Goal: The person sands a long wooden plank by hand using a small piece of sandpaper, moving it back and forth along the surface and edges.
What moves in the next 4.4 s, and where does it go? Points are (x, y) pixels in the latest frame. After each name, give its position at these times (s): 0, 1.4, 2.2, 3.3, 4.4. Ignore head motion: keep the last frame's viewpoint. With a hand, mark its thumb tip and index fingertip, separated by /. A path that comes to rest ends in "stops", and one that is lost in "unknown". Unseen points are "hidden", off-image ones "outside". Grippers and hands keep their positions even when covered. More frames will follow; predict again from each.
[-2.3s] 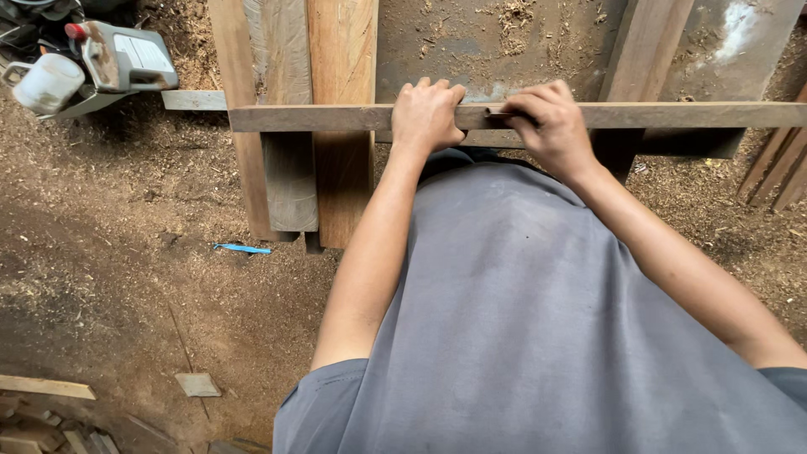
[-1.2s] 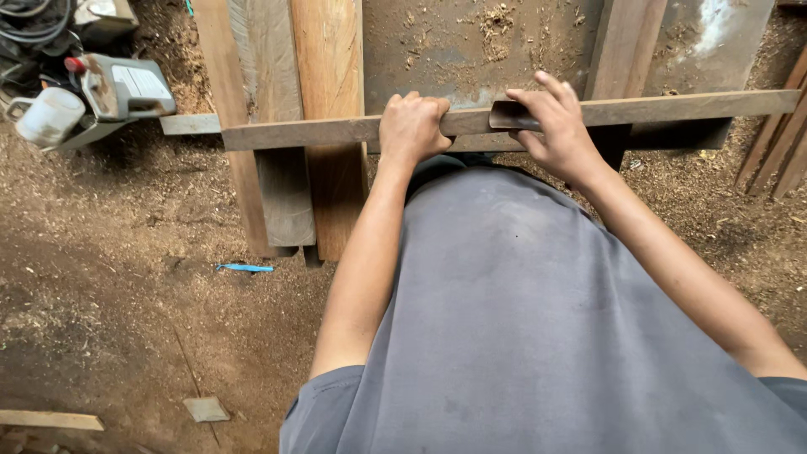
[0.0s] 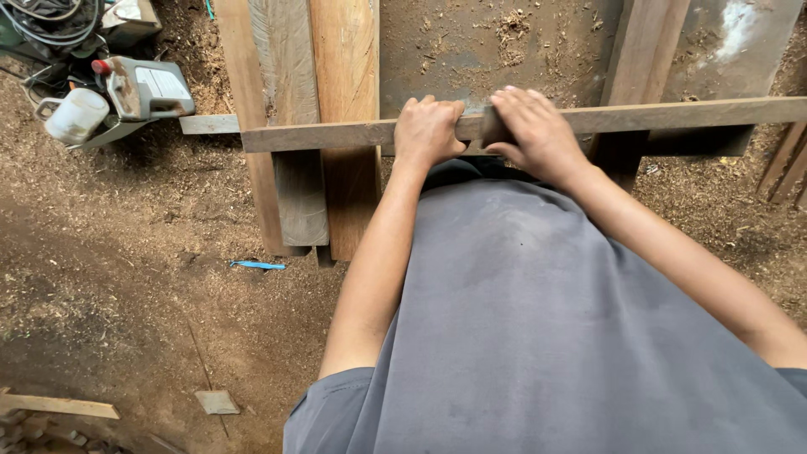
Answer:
small dark piece of sandpaper: (504, 125) (540, 124) (506, 126) (538, 128) (531, 119)
right hand: (490, 149)/(497, 97) (522, 148)/(531, 86) (493, 149)/(495, 95) (529, 144)/(530, 105) (520, 131)/(528, 93)

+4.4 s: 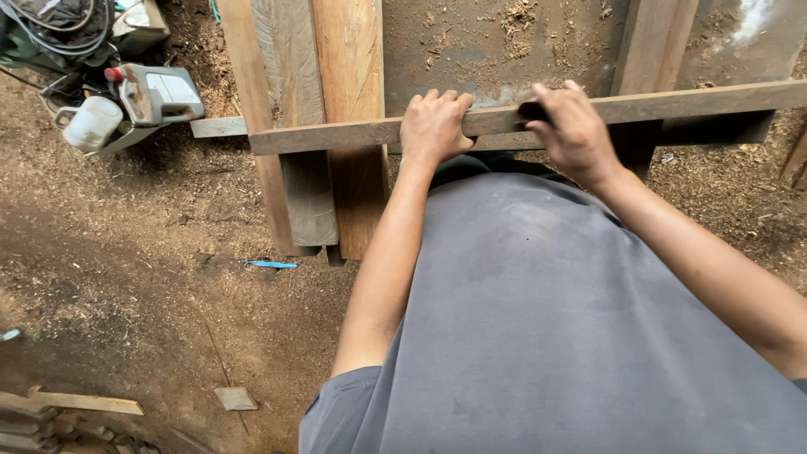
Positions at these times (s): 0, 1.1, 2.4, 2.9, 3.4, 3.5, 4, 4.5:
long narrow wooden plank: (537, 116) (540, 113) (466, 112) (462, 112) (453, 112) (451, 110) (435, 116) (448, 118)
small dark piece of sandpaper: (538, 112) (557, 114) (525, 113) (531, 111) (528, 114) (501, 112) (512, 113) (515, 114)
left hand: (460, 135)/(460, 110) (459, 138)/(461, 113) (446, 129)/(450, 95) (461, 124)/(469, 101) (453, 120)/(465, 98) (455, 118)/(465, 99) (448, 120)/(461, 104) (444, 126)/(454, 110)
right hand: (527, 125)/(534, 85) (559, 123)/(548, 96) (507, 140)/(517, 78) (514, 139)/(526, 78) (513, 136)/(518, 87) (492, 132)/(494, 82) (507, 131)/(510, 93) (512, 133)/(518, 89)

